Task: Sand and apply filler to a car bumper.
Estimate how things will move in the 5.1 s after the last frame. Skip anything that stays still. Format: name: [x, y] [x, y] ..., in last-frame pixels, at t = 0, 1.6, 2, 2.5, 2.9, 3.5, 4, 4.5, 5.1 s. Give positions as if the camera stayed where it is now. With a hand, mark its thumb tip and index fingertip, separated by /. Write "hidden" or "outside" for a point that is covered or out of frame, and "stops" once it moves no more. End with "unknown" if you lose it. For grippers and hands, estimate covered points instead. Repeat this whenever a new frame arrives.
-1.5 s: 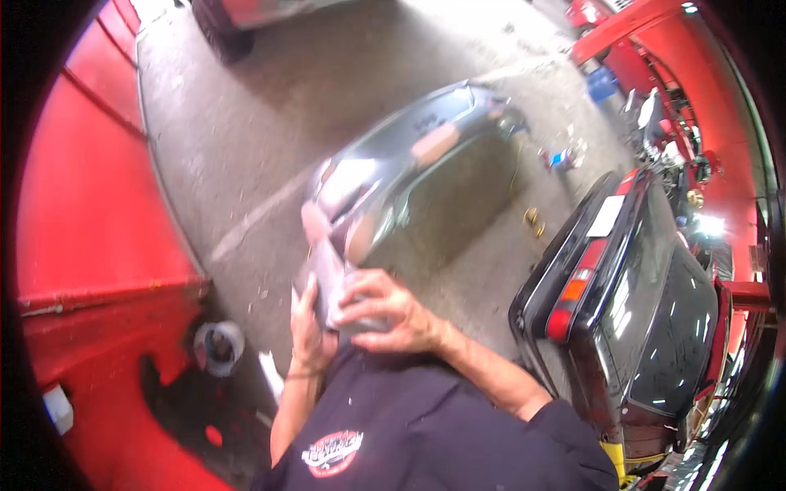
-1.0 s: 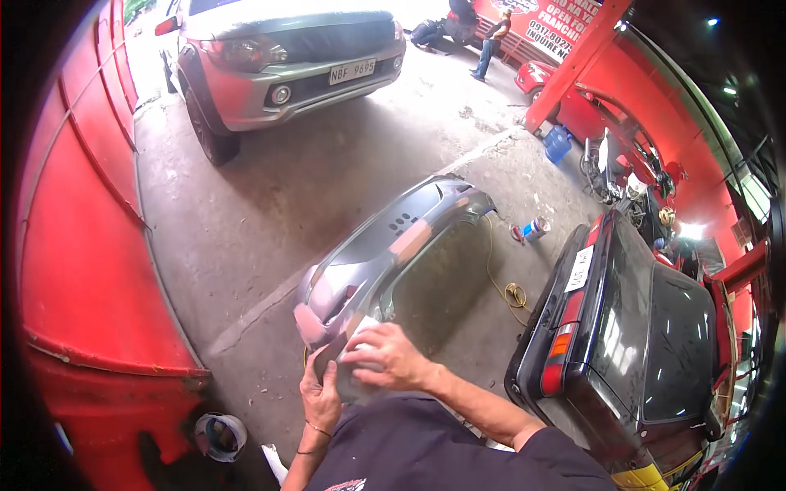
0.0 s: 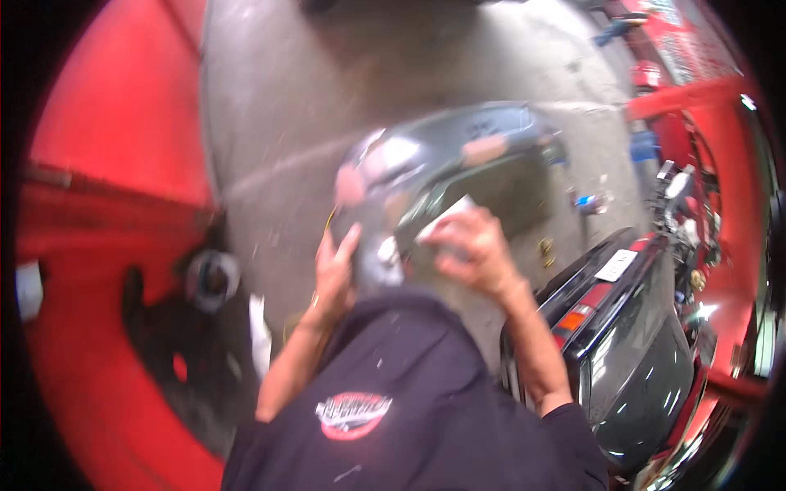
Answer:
metal filler spreader: [372, 254] [192, 130] [200, 79] outside outside outside outside outside outside
metal filler spreader: [447, 226] [213, 74] [222, 47] outside outside outside outside outside outside
left hand: [356, 227]/[350, 214] [181, 131]/[195, 125] [193, 71]/[204, 73] outside outside outside outside outside outside
right hand: [441, 263]/[432, 242] [204, 93]/[202, 87] [217, 53]/[218, 48] outside outside outside outside outside outside

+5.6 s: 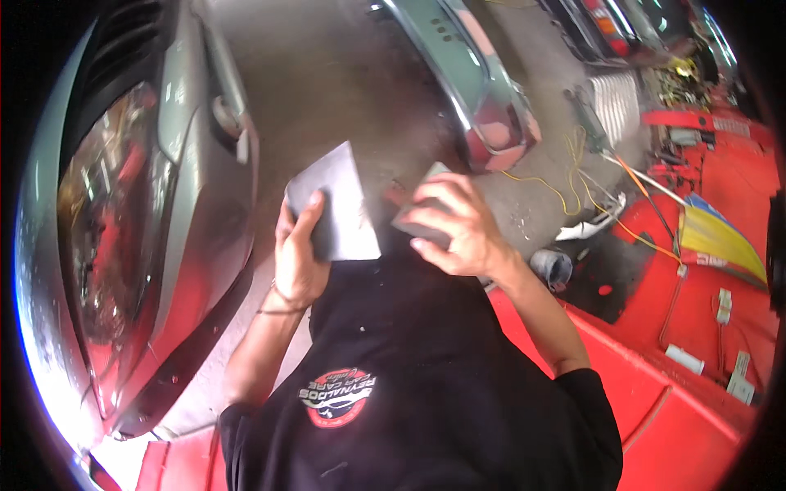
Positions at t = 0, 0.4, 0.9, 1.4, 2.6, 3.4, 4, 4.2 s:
metal filler spreader: [335, 206] [333, 191] [327, 191] [329, 124] outside outside outside outside
metal filler spreader: [426, 209] [392, 201] [367, 212] [422, 128] outside outside outside outside
left hand: [320, 196]/[318, 180] [319, 187]/[314, 169] [318, 187]/[311, 166] [312, 114]/[314, 101] outside outside outside outside
right hand: [419, 246]/[411, 222] [386, 245]/[376, 227] [371, 246]/[357, 229] [415, 160]/[402, 134] outside outside outside outside

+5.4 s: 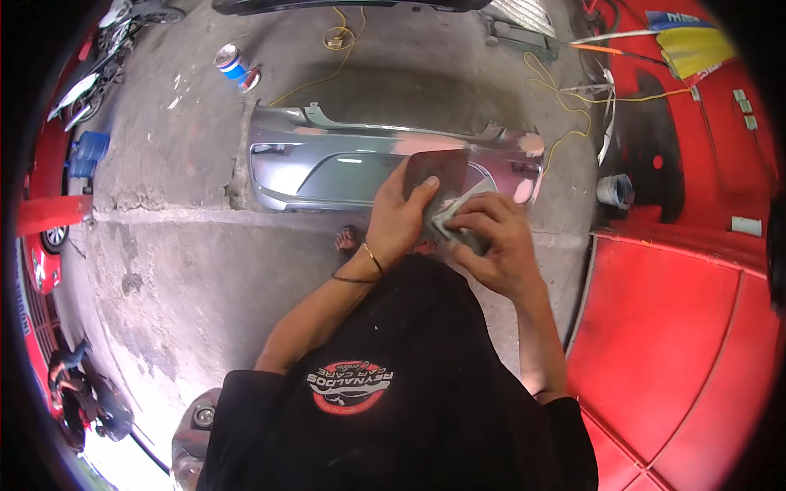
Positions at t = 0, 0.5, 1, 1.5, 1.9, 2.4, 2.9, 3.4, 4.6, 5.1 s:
metal filler spreader: [436, 188] [412, 189] [388, 142] [406, 196] [424, 173] [417, 180] [385, 165] [402, 179] [398, 104] [428, 167]
metal filler spreader: [465, 217] [500, 215] [451, 220] [481, 218] [447, 225] [457, 218] [381, 239] [471, 203] [484, 220] [493, 226]
left hand: [429, 180]/[426, 160] [405, 179]/[407, 164] [387, 139]/[375, 117] [397, 175]/[405, 157] [424, 179]/[429, 146] [407, 164]/[418, 153] [376, 167]/[400, 180] [398, 166]/[397, 144] [379, 110]/[368, 91] [407, 152]/[408, 138]
right hand: [462, 245]/[459, 226] [479, 241]/[475, 216] [435, 263]/[424, 237] [469, 240]/[462, 212] [440, 247]/[428, 221] [449, 250]/[449, 217] [390, 286]/[375, 255] [468, 218]/[468, 183] [503, 206]/[477, 186] [484, 224]/[499, 193]

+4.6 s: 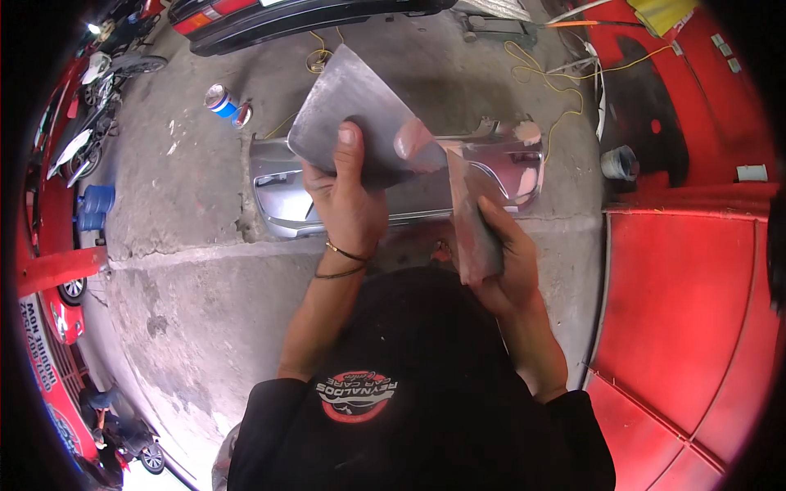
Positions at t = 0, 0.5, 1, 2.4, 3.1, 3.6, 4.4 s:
metal filler spreader: [362, 123] [409, 175] [366, 162] [320, 140] [393, 226] [412, 228] [461, 206]
metal filler spreader: [473, 218] [482, 223] [460, 221] [410, 243] [435, 233] [427, 261] [475, 229]
left hand: [343, 133]/[333, 115] [385, 165]/[386, 151] [342, 157]/[342, 140] [297, 127]/[310, 107] [386, 210]/[389, 196] [404, 216]/[413, 210] [461, 203]/[456, 200]
right hand: [488, 201]/[461, 186] [473, 222]/[482, 189] [457, 220]/[447, 193] [408, 292]/[385, 256] [430, 268]/[421, 247] [423, 290]/[418, 263] [471, 241]/[464, 226]

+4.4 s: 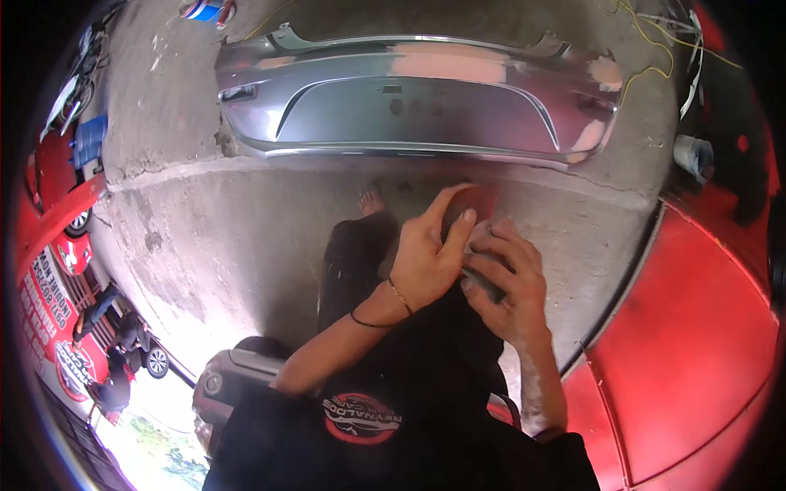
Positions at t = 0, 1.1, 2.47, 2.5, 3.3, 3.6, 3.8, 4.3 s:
metal filler spreader: [470, 214] [411, 132] [376, 105] [376, 103] [400, 118] stops
metal filler spreader: [486, 264] [449, 133] [418, 133] [419, 133] [423, 131] [414, 129] [404, 141] [417, 130]
left hand: [471, 213]/[465, 193] [409, 127]/[416, 114] [378, 111]/[377, 100] [373, 107]/[372, 97] [396, 113]/[401, 104] [396, 113]/[400, 103] [390, 108]/[394, 100] [393, 122]/[394, 106]
right hand: [473, 283]/[466, 257] [447, 140]/[441, 126] [408, 154]/[402, 143] [409, 155]/[402, 144] [416, 150]/[412, 139] [412, 147]/[409, 137] [406, 158]/[398, 145] [417, 142]/[407, 130]

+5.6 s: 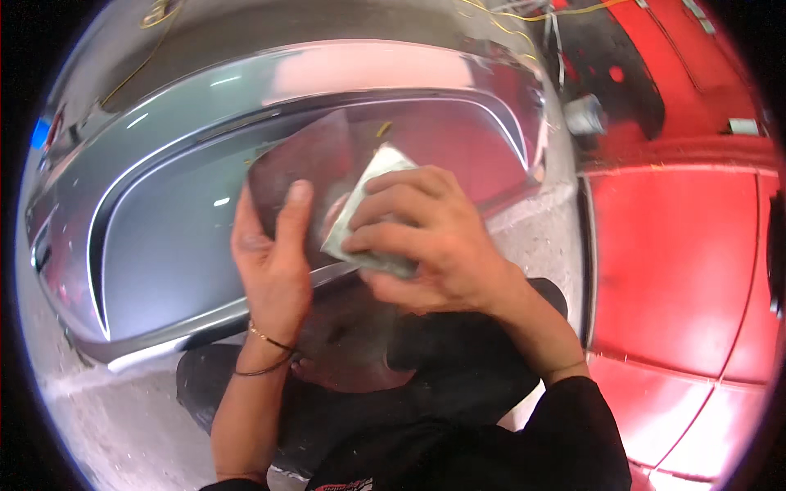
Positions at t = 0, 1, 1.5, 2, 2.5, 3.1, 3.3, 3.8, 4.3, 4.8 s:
metal filler spreader: [305, 182] [244, 170] [323, 192] [307, 187] [311, 193] [295, 184] [313, 190] [251, 172] [290, 193] [309, 196]
metal filler spreader: [376, 211] [380, 214] [418, 170] [368, 253] [396, 205] [413, 172] [416, 175] [378, 230] [425, 162] [401, 187]
left hand: [299, 183]/[294, 159] [220, 177]/[209, 154] [312, 191]/[306, 157] [273, 177]/[286, 162] [300, 177]/[297, 156] [266, 164]/[278, 146] [300, 178]/[300, 146] [247, 166]/[245, 138] [267, 169]/[276, 148] [295, 173]/[300, 151]
right hand: [382, 271]/[364, 244] [377, 292]/[348, 270] [407, 230]/[384, 199] [381, 313]/[351, 292] [404, 255]/[377, 230] [410, 228]/[380, 198] [413, 224]/[380, 191] [382, 292]/[347, 270] [425, 212]/[398, 180] [405, 248]/[381, 220]

